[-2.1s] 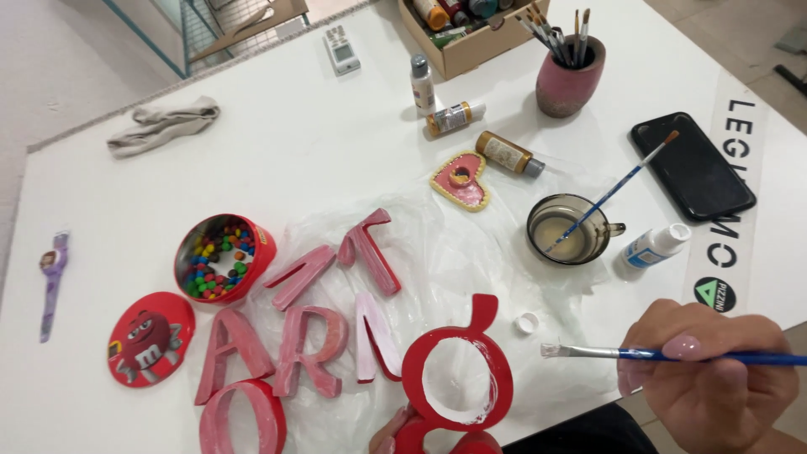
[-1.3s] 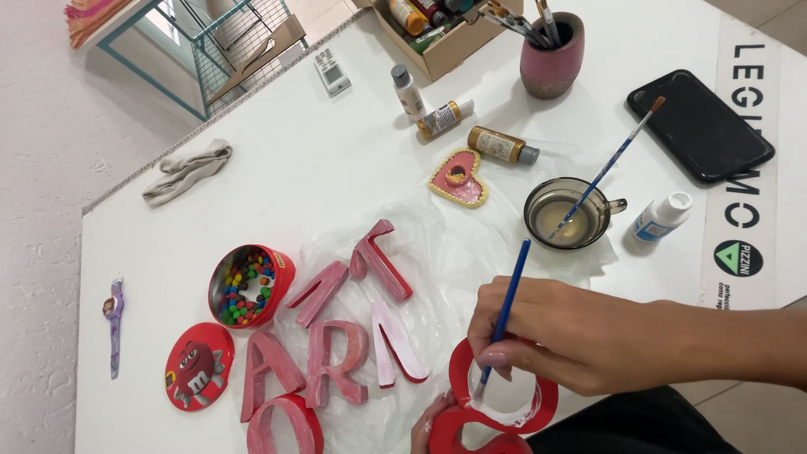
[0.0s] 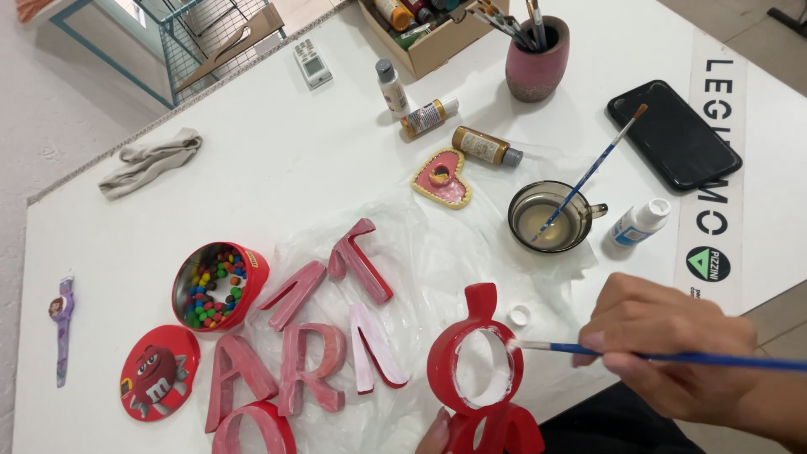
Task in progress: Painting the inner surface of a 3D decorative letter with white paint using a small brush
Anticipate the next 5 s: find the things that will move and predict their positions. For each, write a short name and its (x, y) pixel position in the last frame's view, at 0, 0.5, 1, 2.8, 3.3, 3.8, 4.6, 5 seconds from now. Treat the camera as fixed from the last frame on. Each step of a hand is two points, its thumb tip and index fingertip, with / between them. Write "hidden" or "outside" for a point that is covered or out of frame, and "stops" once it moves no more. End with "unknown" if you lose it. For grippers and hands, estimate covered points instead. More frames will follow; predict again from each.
red 3D letter g: hidden hidden (454, 393) hidden hidden (440, 402) (455, 385) (479, 383)
blue paintbrush with white-coated bristles: (662, 357) (666, 307) (583, 299) outside outside (621, 315) (602, 318) (609, 344)
right hand: (609, 358)/(592, 337) (633, 303)/(613, 286) (551, 305)/(544, 306) outside outside (579, 316)/(568, 312) (570, 314)/(554, 315) (590, 346)/(566, 358)

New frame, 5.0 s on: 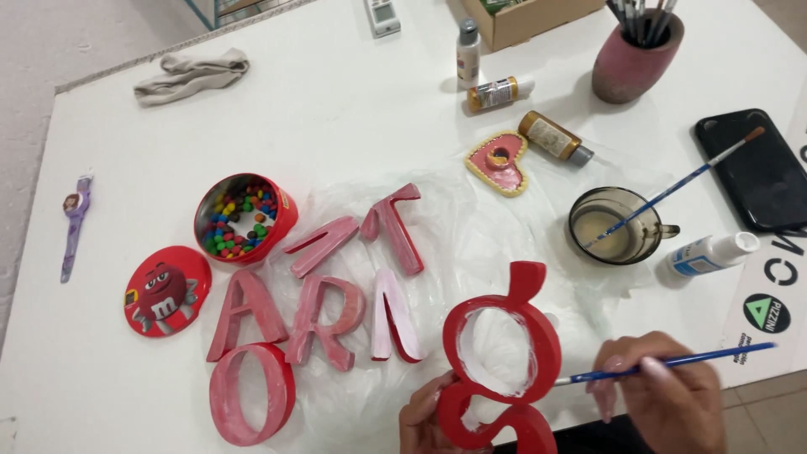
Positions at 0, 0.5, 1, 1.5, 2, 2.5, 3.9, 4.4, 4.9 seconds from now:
red 3D letter g: (502, 372) (527, 384) (519, 386) (517, 382) (514, 378) (509, 377) (541, 404) (545, 408) (549, 409)
blue paintbrush with white-coated bristles: (666, 363) (612, 398) (643, 422) (612, 427) (577, 424) (569, 415) (595, 390) (571, 425) (574, 426)
left hand: (482, 425)/(442, 396) (473, 447)/(460, 394) outside/(446, 401) (484, 452)/(450, 399) (490, 453)/(445, 395) (487, 453)/(441, 392) outside/(454, 401) outside/(454, 406) outside/(457, 406)
right hand: (640, 360)/(612, 368) (578, 404)/(573, 396) (611, 429)/(597, 412) (597, 428)/(584, 401) (583, 440)/(606, 421) (576, 432)/(578, 413) (629, 420)/(581, 400) (609, 416)/(584, 416) (601, 428)/(588, 422)

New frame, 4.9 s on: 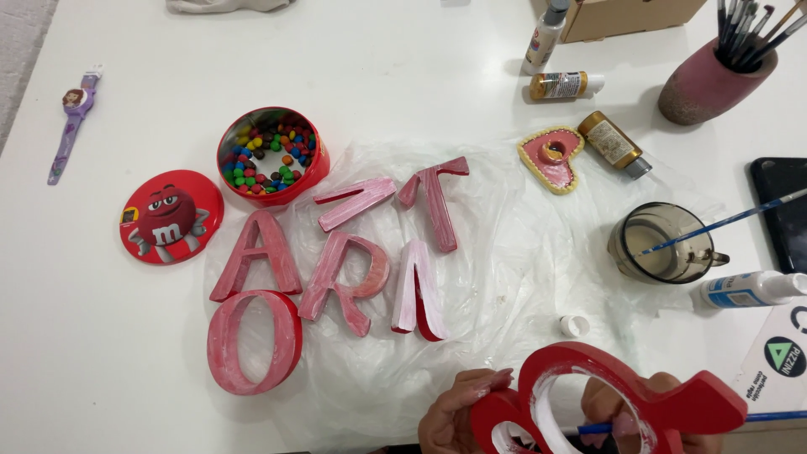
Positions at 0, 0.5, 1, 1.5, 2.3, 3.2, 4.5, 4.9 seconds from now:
red 3D letter g: (590, 406) (588, 404) (550, 388) (534, 376) (512, 358) (524, 364) (507, 357) (516, 357)
blue paintbrush with white-coated bristles: (608, 428) (606, 427) hidden hidden hidden hidden (726, 380) (731, 427)
left hand: (483, 452)/(486, 388) (496, 452)/(483, 387) (491, 450)/(468, 388) outside/(460, 394) (500, 441)/(453, 391) (501, 453)/(452, 383) (435, 414)/(444, 381) (450, 422)/(461, 385)
right hand: (640, 434)/(623, 425) (653, 420)/(615, 429) outside/(576, 429) outside/(560, 421) outside/(545, 404) outside/(577, 420) (680, 362)/(650, 344) (791, 445)/(752, 430)

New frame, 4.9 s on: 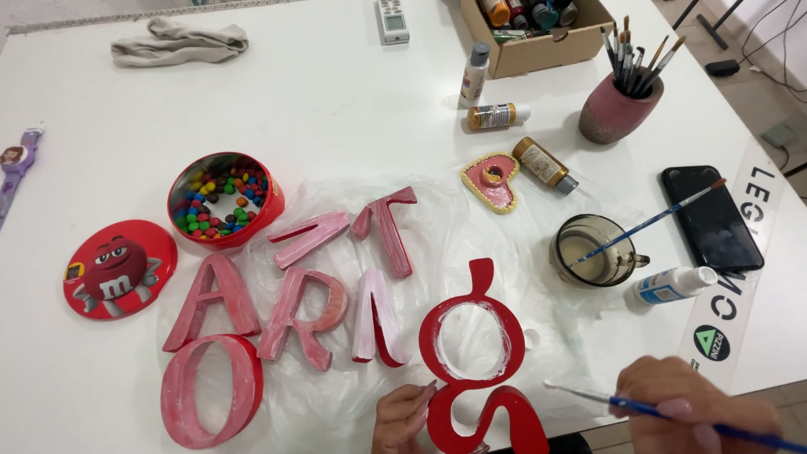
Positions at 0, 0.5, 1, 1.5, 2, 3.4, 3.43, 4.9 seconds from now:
red 3D letter g: (477, 371) (477, 367) (470, 367) (472, 365) (472, 366) (445, 360) (443, 361) (425, 361)
blue paintbrush with white-coated bristles: (658, 411) (527, 427) (527, 416) (526, 408) (532, 414) (616, 428) (620, 427) (537, 415)
left hand: (419, 446)/(427, 406) (475, 436)/(435, 402) (479, 427)/(439, 403) (487, 429)/(443, 401) (491, 427)/(443, 401) (473, 426)/(419, 395) (470, 426)/(416, 396) (428, 432)/(400, 396)
right hand: (706, 420)/(676, 411) (520, 453)/(536, 435) outside/(538, 428) (532, 435)/(536, 417) (543, 451)/(545, 429) (566, 409)/(536, 400) (570, 410)/(542, 402) (540, 432)/(535, 423)

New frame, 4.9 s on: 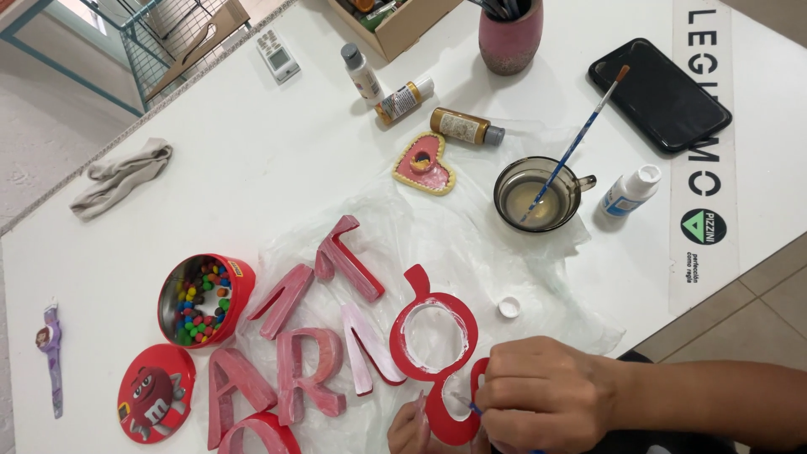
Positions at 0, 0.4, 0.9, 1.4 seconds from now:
blue paintbrush with white-coated bristles: (487, 416) (506, 417) (523, 428) (538, 432)
left hand: (467, 426)/(422, 408) (456, 405)/(402, 391) (485, 410)/(419, 414) (489, 411)/(420, 418)
right hand: (488, 435)/(490, 422) (498, 432)/(488, 408) (476, 424)/(488, 408) (489, 427)/(487, 408)

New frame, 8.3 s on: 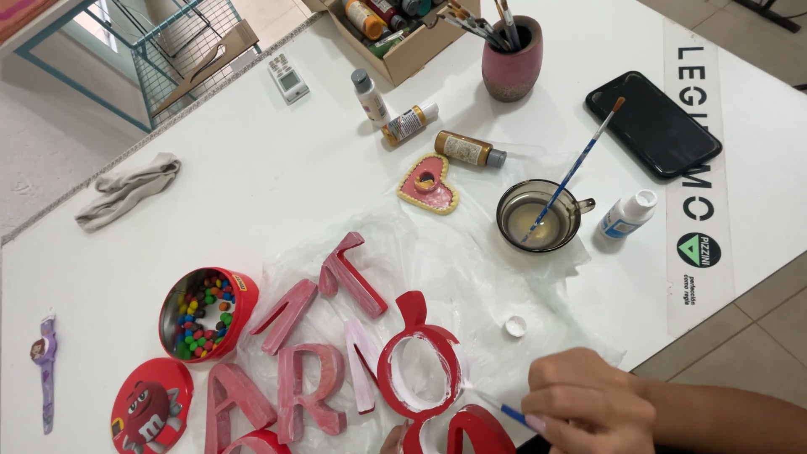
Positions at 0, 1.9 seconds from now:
blue paintbrush with white-coated bristles: (517, 416) (609, 306)
right hand: (527, 428)/(562, 421) (553, 304)/(554, 313)

